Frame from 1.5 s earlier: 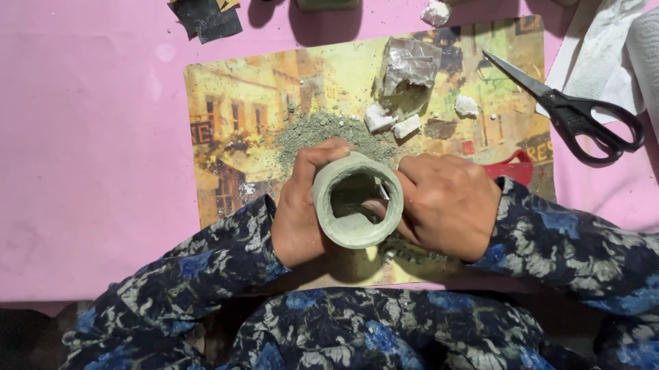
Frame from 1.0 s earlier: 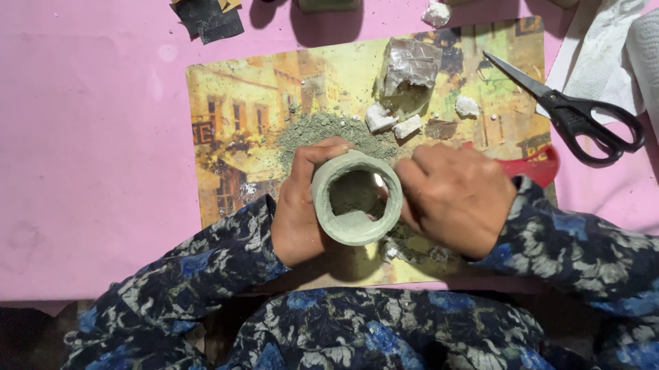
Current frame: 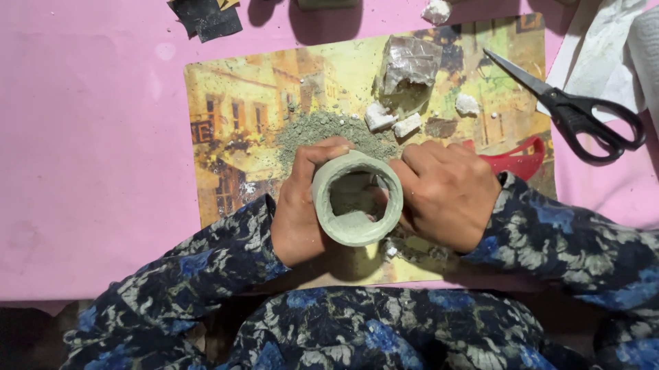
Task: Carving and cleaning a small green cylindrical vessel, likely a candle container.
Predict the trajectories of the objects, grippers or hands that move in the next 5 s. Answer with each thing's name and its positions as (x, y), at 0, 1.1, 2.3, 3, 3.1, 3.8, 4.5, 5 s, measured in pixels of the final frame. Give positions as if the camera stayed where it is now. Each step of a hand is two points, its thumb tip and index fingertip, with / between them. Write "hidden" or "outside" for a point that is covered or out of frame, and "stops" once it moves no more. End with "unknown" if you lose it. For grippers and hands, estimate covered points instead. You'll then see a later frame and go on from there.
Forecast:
red-handled knife: (505, 164) hidden (522, 163) hidden hidden hidden hidden hidden
left hand: (379, 219)/(340, 157) (371, 213)/(330, 149) (370, 216)/(332, 150) (366, 214)/(331, 151) (366, 217)/(331, 151) (370, 220)/(334, 152) (372, 225)/(339, 152) (370, 231)/(352, 160)
right hand: (385, 193)/(395, 172) (392, 190)/(404, 178) (395, 191)/(400, 174) (399, 189)/(407, 171) (402, 184)/(418, 178) (382, 208)/(384, 195) (381, 208)/(388, 196) (388, 218)/(383, 189)

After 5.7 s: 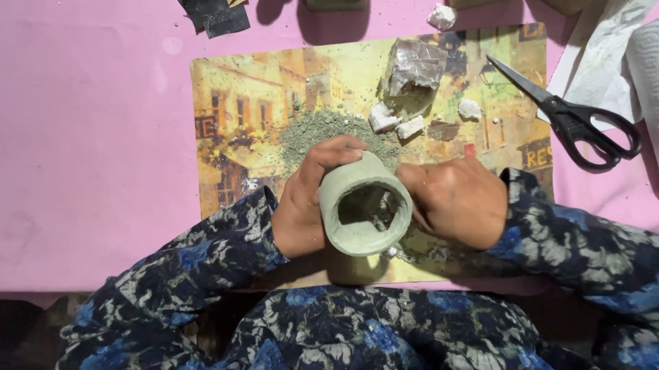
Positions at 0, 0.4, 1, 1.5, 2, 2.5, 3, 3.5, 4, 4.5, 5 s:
green cylindrical vessel: (366, 203) (368, 206) (366, 205) (360, 200) (369, 208) (360, 185) (375, 173) (350, 165) (357, 143) (359, 137) (391, 117)
red-handled knife: hidden hidden hidden hidden hidden hidden (601, 157) (590, 154) (523, 172) stops
left hand: (374, 226)/(357, 156) (374, 226)/(362, 159) (376, 226)/(354, 160) (372, 221)/(346, 152) (378, 229)/(357, 163) (360, 208)/(340, 140) (361, 209)/(382, 147) (310, 116)/(351, 130) (302, 113)/(360, 119) (389, 154)/(339, 69) (415, 121)/(365, 60)
right hand: (402, 200)/(408, 184) (396, 214)/(388, 185) (386, 205)/(393, 191) (401, 197)/(402, 193) (393, 212)/(386, 184) (415, 172)/(437, 169) (434, 156)/(454, 154) (424, 156)/(452, 153) (449, 125)/(436, 74) (415, 244)/(398, 114) (444, 220)/(484, 80)

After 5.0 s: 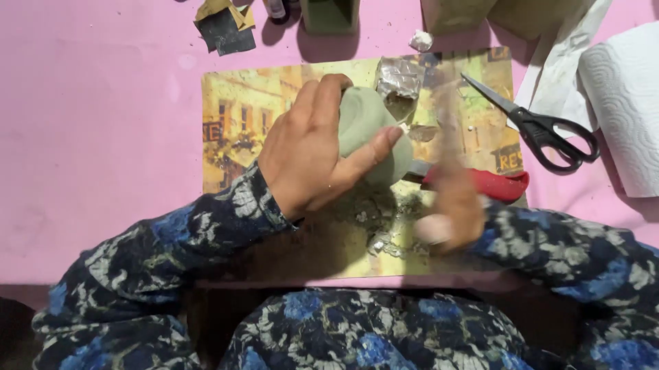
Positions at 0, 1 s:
green cylindrical vessel: (371, 134) (379, 192)
left hand: (391, 137)/(348, 84) (328, 143)/(368, 166)
right hand: (421, 229)/(452, 104) (378, 235)/(390, 150)

